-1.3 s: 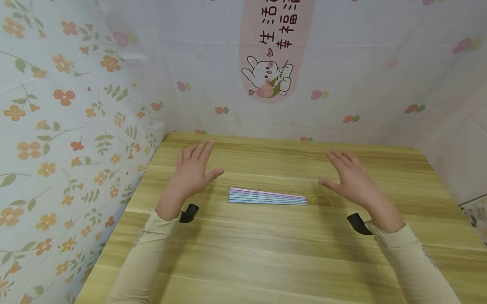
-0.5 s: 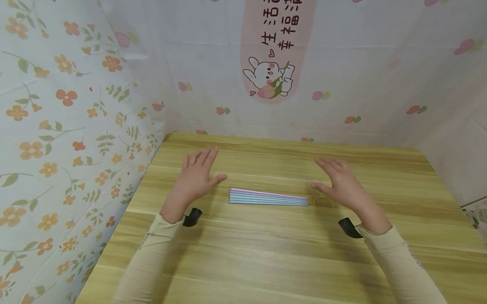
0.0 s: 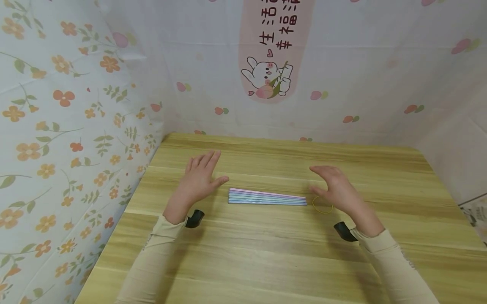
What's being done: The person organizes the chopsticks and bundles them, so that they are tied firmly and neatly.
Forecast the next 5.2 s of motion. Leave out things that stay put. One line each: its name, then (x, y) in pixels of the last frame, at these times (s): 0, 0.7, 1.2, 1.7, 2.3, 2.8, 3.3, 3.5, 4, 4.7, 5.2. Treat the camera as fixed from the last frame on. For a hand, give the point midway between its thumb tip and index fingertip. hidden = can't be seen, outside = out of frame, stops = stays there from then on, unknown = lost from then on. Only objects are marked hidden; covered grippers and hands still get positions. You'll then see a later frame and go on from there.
left hand: (225, 165) (230, 171) (236, 178) (240, 184) (241, 190) (241, 193) (242, 194) (241, 196) (241, 197) stops

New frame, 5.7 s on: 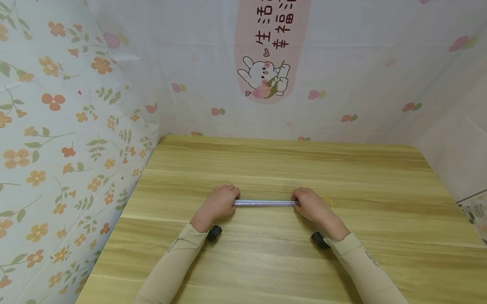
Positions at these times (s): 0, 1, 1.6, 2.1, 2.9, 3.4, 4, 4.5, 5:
bunch of pastel chopsticks: (266, 203) (265, 204) (265, 198) (265, 195) (266, 189) (265, 187) (267, 188) (266, 185) (267, 180)
left hand: (237, 203) (237, 205) (238, 200) (239, 198) (241, 192) (240, 189) (239, 191) (239, 187) (237, 183)
right hand: (297, 205) (298, 206) (298, 201) (297, 198) (293, 192) (293, 190) (296, 188) (296, 186) (318, 185)

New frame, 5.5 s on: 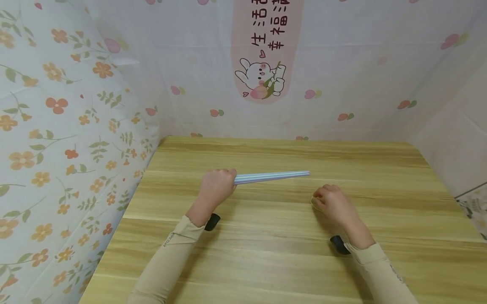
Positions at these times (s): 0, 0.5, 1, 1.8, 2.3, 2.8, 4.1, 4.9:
yellow rubber band: (315, 201) (314, 200) (313, 202) (310, 202) (314, 195) (318, 186) (303, 175) (301, 178)
right hand: (318, 200) (319, 208) (320, 207) (316, 209) (320, 211) (324, 186) (310, 173) (310, 177)

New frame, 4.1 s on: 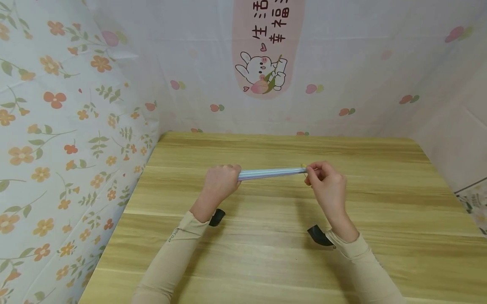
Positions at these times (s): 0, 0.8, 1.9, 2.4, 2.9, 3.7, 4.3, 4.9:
right hand: (311, 169) (311, 173) (302, 186) (299, 185) (301, 185) (295, 183) (307, 171) (316, 168)

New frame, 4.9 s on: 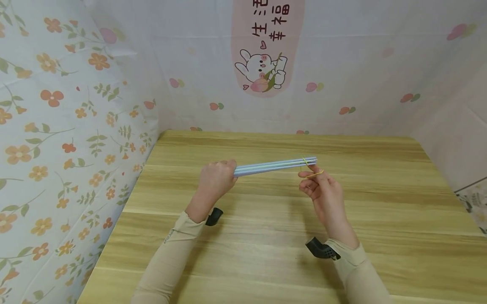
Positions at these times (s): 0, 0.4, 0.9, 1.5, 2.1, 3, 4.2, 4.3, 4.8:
yellow rubber band: (310, 171) (311, 171) (310, 171) (304, 172) (302, 170) (298, 175) (301, 169) (301, 168) (303, 165)
right hand: (316, 167) (315, 165) (309, 167) (309, 168) (322, 165) (302, 185) (303, 170) (302, 170) (312, 163)

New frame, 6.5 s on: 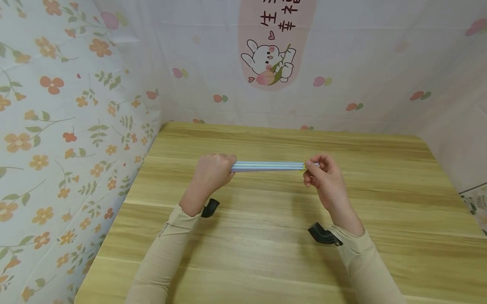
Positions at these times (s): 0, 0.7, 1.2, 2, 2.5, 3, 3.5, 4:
yellow rubber band: (306, 166) (307, 168) (309, 171) (304, 173) (301, 174) stops
right hand: (311, 162) (313, 169) (311, 174) (302, 176) (296, 175) (306, 178) (301, 180) (294, 176)

